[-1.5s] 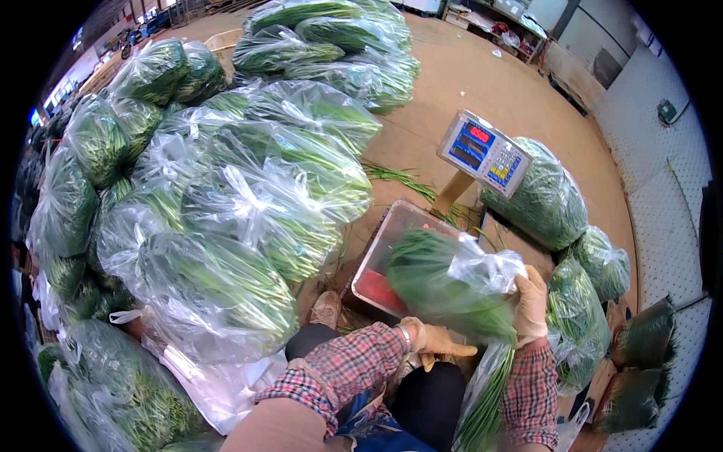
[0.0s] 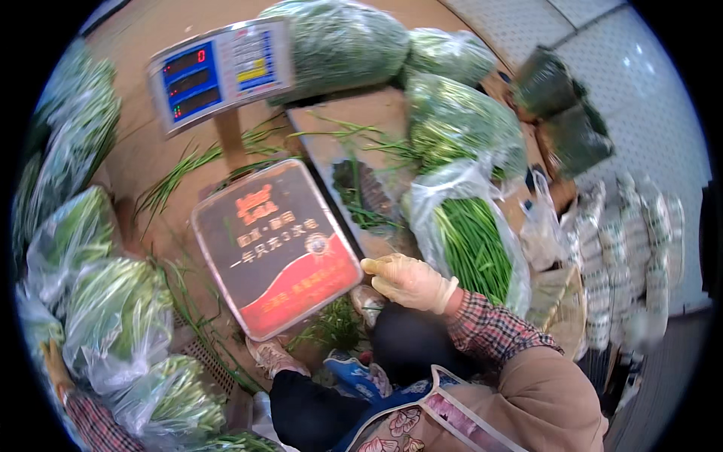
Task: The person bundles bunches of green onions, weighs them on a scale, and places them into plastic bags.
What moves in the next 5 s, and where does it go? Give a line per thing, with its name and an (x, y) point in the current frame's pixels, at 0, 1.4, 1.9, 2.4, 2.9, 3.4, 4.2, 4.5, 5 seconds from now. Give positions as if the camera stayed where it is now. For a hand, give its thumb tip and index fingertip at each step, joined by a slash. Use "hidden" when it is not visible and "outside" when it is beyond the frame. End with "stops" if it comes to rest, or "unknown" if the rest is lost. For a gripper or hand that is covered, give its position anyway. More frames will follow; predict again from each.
wisp of loose green leaves: hidden hidden hidden (513, 246) (481, 271) (590, 324) (572, 326) hidden hidden
left hand: (53, 340)/(54, 335) (464, 317)/(452, 312) (465, 318)/(453, 316) (470, 318)/(457, 316) (477, 312)/(475, 298) (469, 306)/(468, 295) (477, 318)/(487, 294) (472, 310)/(476, 287) (475, 317)/(477, 305)
right hand: (379, 284)/(370, 265) (493, 254)/(494, 254) (478, 263)/(484, 252) (518, 259)/(513, 253) (520, 289)/(507, 293) (607, 315)/(609, 304) (511, 261)/(508, 250) (470, 244)/(473, 239) (473, 270)/(472, 265)

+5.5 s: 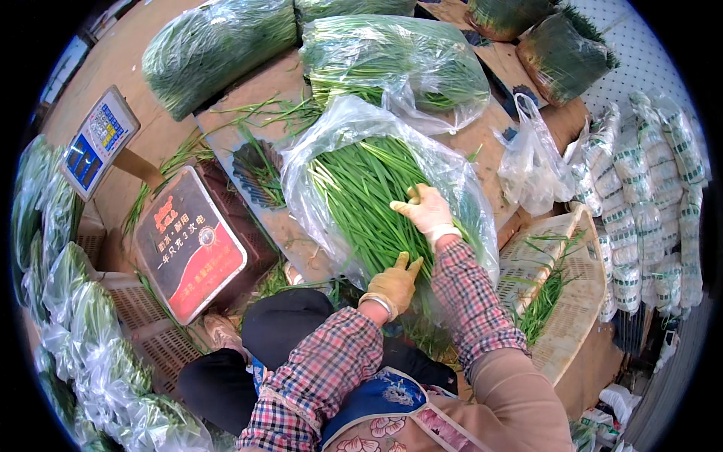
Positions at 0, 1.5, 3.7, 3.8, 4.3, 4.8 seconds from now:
left hand: (405, 284)/(416, 259) (407, 274)/(419, 244) (412, 267)/(416, 239) (418, 264)/(419, 227) (389, 275)/(400, 246) (393, 285)/(416, 260)
right hand: (398, 202)/(413, 196) (422, 187)/(422, 181) (658, 313)/(660, 312) (588, 329)/(602, 315) (479, 281)/(477, 278) (449, 289)/(452, 280)

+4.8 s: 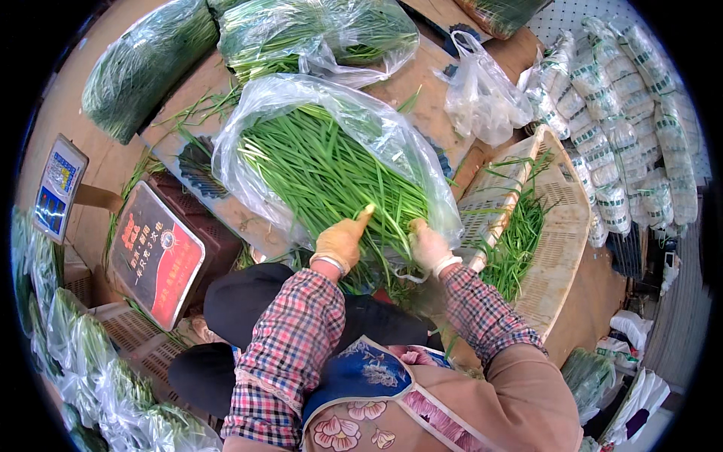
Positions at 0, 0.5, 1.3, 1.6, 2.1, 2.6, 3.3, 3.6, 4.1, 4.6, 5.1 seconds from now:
open plastic bag of green onions: (333, 172) (333, 172) (333, 172) (333, 172) (333, 172) (333, 172) (333, 172) (333, 172) (335, 174) (337, 178) (350, 168)
wisp of loose green leaves: hidden hidden hidden hidden (564, 138) (495, 279) hidden hidden hidden hidden hidden
few stray green leaves: hidden hidden hidden hidden hidden hidden (430, 182) (435, 115) (513, 131) hidden hidden
left hand: (348, 241)/(366, 211) (344, 247)/(357, 222) (312, 210)/(308, 183) (303, 209)/(297, 185) (291, 201)/(287, 186) (290, 200)/(285, 188) (300, 196)/(294, 187) (297, 199)/(292, 191) (255, 169)/(215, 158) (242, 170)/(234, 178) (241, 159)/(249, 157)
right hand: (411, 235)/(414, 225) (408, 228)/(410, 210) (396, 244)/(400, 206) (390, 225)/(408, 199) (568, 199)/(572, 186) (469, 223)/(470, 218) (423, 200)/(421, 195) (427, 146)/(426, 133) (509, 152)/(509, 142) (481, 201)/(503, 168) (466, 139)/(460, 136)

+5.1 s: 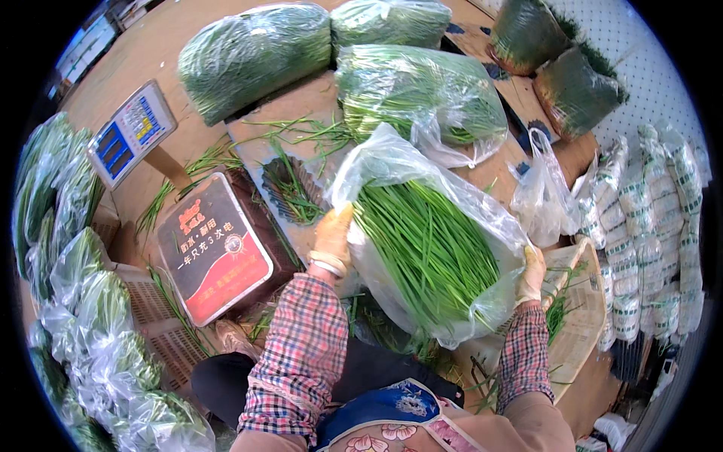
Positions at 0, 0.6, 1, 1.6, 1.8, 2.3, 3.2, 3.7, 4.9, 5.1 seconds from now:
open plastic bag of green onions: (427, 243) (252, 258) (171, 269) (168, 265) (168, 265) (191, 251) (148, 289) (148, 294) (192, 274) (199, 276)
left hand: (347, 207)/(352, 206) (195, 325)/(219, 346) (191, 331)/(208, 343) (128, 345)/(113, 345) (143, 329)/(111, 341) (170, 314)/(166, 314) (129, 367)/(120, 350) (124, 372)/(120, 352) (266, 286)/(243, 260) (272, 296)/(252, 266)
right hand: (527, 246)/(522, 241) (437, 53)/(419, 41) (184, 131)/(183, 129) (174, 229)/(169, 210) (191, 300)/(179, 280) (223, 341)/(219, 330) (235, 263)/(208, 244) (262, 264)/(223, 252) (230, 216)/(217, 220) (245, 215)/(239, 212)

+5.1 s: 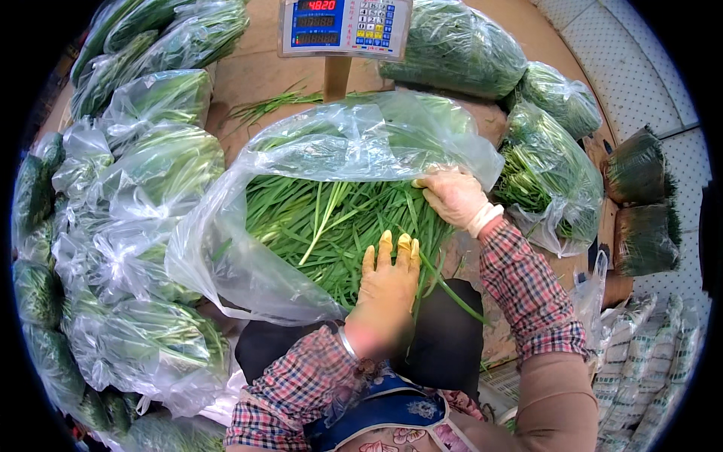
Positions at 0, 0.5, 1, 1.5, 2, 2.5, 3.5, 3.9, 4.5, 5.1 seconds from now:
open plastic bag of green onions: (333, 212) (337, 211) (336, 210) (330, 212) (339, 189) (341, 193) (356, 194) stops
large bunch of green onions: hidden hidden hidden (385, 232) (508, 66) (653, 241) (502, 274) (501, 270) (499, 278) (522, 292)
right hand: (431, 192)/(422, 184) (448, 189)/(430, 175) (424, 208)/(373, 186) (432, 189)/(410, 178) (526, 55)/(519, 32) unknown

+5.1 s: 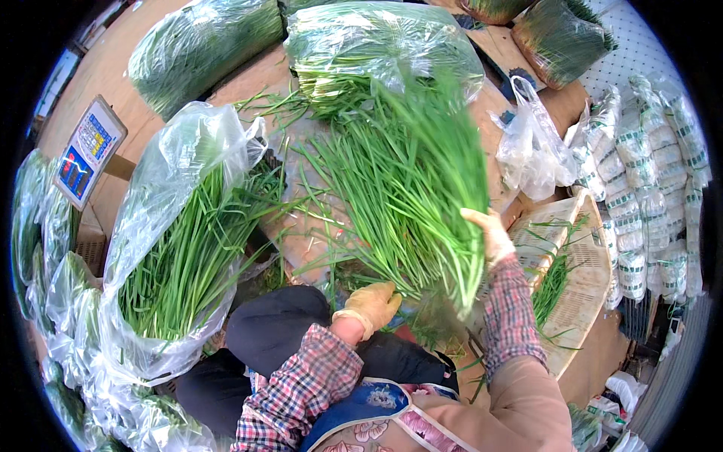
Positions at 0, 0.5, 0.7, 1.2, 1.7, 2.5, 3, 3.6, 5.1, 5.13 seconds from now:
small bundle of green onions: hidden hidden hidden (483, 206) (467, 183) (308, 228) (285, 228) (337, 217) (319, 212) (320, 211)
handful of green onion leaves: (452, 181) (619, 253) (561, 293) (542, 301) stops
left hand: (398, 295)/(388, 292) (399, 296)/(390, 292) (399, 297)/(391, 290) (385, 301)/(376, 295) (386, 301)/(379, 291) (340, 243)/(356, 244) (316, 231)/(331, 222) (356, 250)/(364, 249) (349, 253)/(348, 248) (350, 255)/(349, 250)
right hand: (469, 210)/(470, 204) (612, 298)/(613, 290) (579, 316)/(595, 306) (464, 247)/(467, 243) (478, 224)/(483, 211) (412, 279)/(421, 266) (438, 242)/(438, 234) (436, 266)/(444, 243) (376, 249)/(373, 251) (374, 252)/(371, 253)

